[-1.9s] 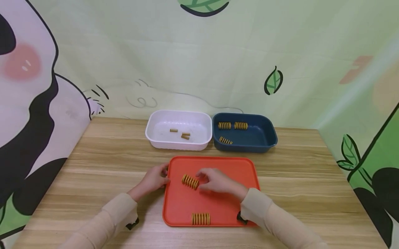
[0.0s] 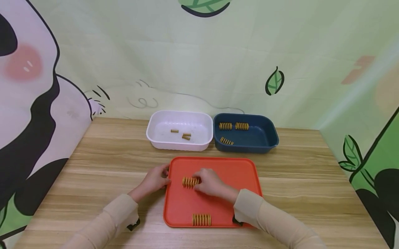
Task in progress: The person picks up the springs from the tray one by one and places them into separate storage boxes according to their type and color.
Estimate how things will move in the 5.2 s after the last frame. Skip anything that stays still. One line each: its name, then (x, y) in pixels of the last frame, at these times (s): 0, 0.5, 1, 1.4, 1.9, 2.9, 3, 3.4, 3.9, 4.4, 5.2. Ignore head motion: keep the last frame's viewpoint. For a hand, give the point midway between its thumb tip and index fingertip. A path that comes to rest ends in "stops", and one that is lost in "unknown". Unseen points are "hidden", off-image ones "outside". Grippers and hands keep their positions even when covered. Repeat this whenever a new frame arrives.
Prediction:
large yellow coil spring: (191, 183) (193, 179) (196, 172) (199, 165) (203, 158) (213, 143) (214, 141) (219, 138) (223, 131) (226, 128) (229, 130)
right hand: (191, 178) (194, 175) (196, 169) (199, 162) (202, 156) (210, 142) (211, 141) (215, 138) (220, 131) (223, 129) (226, 131)

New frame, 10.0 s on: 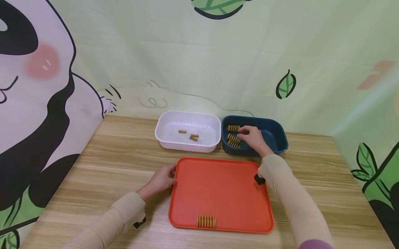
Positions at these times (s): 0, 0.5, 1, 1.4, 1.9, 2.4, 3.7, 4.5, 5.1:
right hand: (232, 133) (231, 134) (229, 137) (228, 140) (224, 146) (222, 153) (215, 169) (211, 180) (209, 189)

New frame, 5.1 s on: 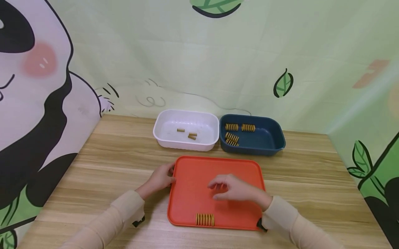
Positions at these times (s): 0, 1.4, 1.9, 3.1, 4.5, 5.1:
large yellow coil spring: (205, 219) (205, 219) (205, 219) (205, 218) (206, 202) (207, 193)
right hand: (208, 187) (202, 204) (201, 208) (202, 212) (204, 197) (205, 189)

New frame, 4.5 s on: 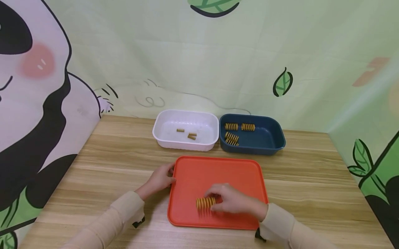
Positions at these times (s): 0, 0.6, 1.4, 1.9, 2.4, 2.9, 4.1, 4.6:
large yellow coil spring: (206, 203) (207, 194) (208, 185) (210, 179) (213, 174) (217, 168) (222, 158) (224, 153)
right hand: (204, 197) (205, 189) (206, 181) (208, 177) (211, 172) (214, 167) (219, 157) (221, 152)

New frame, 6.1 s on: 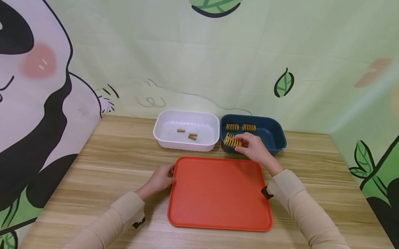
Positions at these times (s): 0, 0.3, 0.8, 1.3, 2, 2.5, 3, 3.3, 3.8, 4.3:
large yellow coil spring: (233, 142) (234, 140) (236, 140) (240, 138) (245, 138) stops
right hand: (229, 142) (230, 140) (233, 138) (236, 137) (240, 138) stops

